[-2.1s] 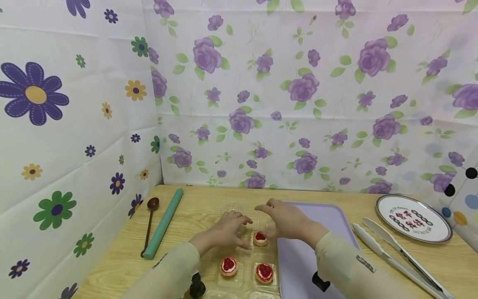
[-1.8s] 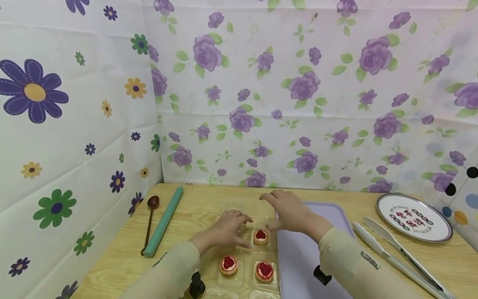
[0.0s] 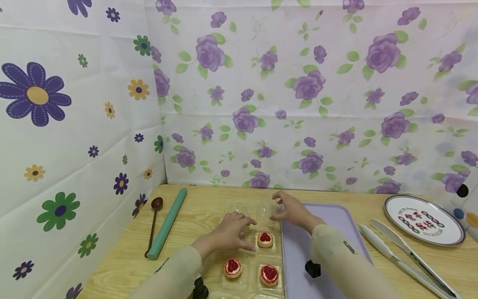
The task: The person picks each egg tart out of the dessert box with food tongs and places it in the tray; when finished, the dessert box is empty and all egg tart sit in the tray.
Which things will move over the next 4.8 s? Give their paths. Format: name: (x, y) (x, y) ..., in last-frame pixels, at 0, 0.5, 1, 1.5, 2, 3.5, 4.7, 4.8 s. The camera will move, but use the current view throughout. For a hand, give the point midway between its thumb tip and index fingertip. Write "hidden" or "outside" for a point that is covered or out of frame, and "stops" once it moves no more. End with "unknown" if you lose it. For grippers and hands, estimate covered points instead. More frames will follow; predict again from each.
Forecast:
left hand: (254, 234) (253, 234) (253, 232) (250, 224) (248, 222) (255, 258) (257, 266) (257, 267)
right hand: (268, 205) (268, 206) (269, 207) (269, 208) (272, 203) (311, 229) (381, 249) (386, 248)

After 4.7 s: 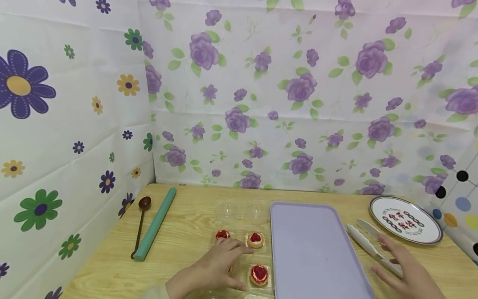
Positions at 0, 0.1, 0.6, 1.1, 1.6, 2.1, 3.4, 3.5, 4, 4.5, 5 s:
metal food tongs with white tips: (387, 258) (387, 258) (387, 258) (397, 261) (396, 261) (397, 259) (387, 252) (384, 253) (370, 263) (349, 270) (328, 277)
right hand: (367, 247) (371, 247) (386, 248) (390, 257) (392, 262) (394, 261) (381, 251) (378, 252) (358, 260) (336, 266) (315, 271)

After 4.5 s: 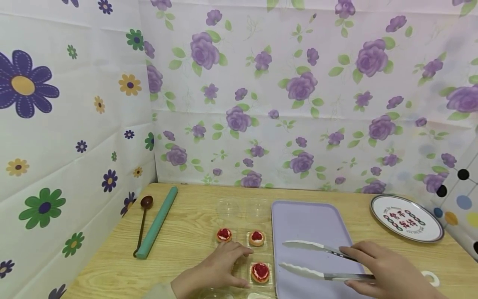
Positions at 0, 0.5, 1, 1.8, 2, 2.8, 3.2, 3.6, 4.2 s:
metal food tongs with white tips: (348, 267) (327, 272) (309, 271) (304, 262) (305, 261) (305, 260) (307, 257) (315, 253) (338, 250)
egg tart with red topping: (260, 272) (260, 272) (260, 272) (260, 272) (260, 271) (259, 269) (260, 262) (266, 255) (286, 249)
right hand: (336, 263) (316, 268) (298, 270) (294, 262) (295, 261) (294, 261) (296, 257) (305, 252) (328, 250)

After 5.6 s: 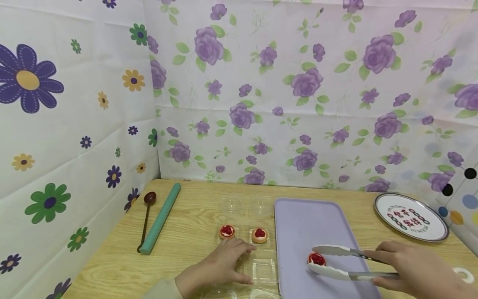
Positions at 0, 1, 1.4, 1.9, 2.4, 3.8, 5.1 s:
metal food tongs with white tips: (372, 266) (374, 258) (360, 249) (338, 245) (314, 246) (273, 254) (270, 254)
left hand: (252, 261) (247, 251) (236, 249) (225, 252) (219, 255) (220, 259) (220, 260)
right hand: (362, 268) (360, 257) (351, 247) (331, 244) (306, 243) (271, 252) (268, 256)

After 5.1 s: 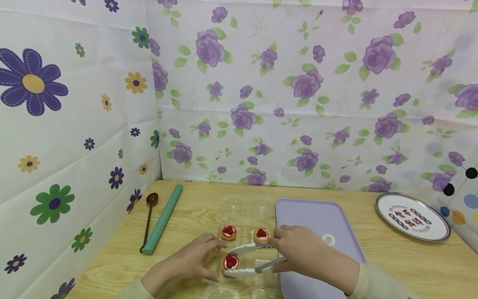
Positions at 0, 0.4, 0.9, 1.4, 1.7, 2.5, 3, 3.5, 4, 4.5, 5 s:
metal food tongs with white tips: (272, 254) (281, 249) (299, 244) (322, 248) (335, 253) (347, 266) (346, 269) (349, 271) (353, 266) (349, 255) (339, 238)
egg tart with red topping: (231, 262) (235, 252) (247, 239) (268, 240) (280, 244) (294, 260) (294, 263) stops
right hand: (270, 256) (276, 249) (291, 242) (314, 249) (325, 253) (338, 268) (338, 269) (340, 271) (344, 265) (341, 254) (330, 236)

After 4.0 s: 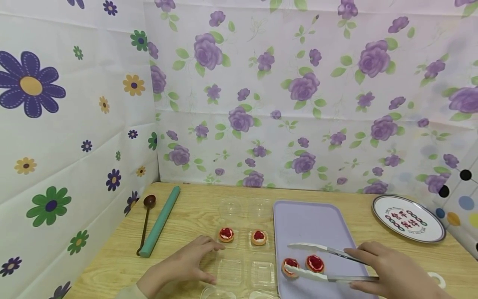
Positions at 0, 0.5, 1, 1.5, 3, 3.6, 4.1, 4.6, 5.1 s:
metal food tongs with white tips: (350, 267) (346, 257) (335, 239) (322, 225) (293, 224) (292, 225) (294, 224) (302, 222) (319, 222)
egg tart with red topping: (258, 238) (258, 238) (258, 238) (258, 238) (258, 238) (258, 237) (259, 234) (262, 227) (276, 223)
left hand: (219, 261) (218, 254) (222, 237) (234, 225) (248, 232) stops
right hand: (341, 266) (337, 255) (326, 238) (312, 224) (291, 225) (290, 227) (293, 226) (298, 222) (314, 221)

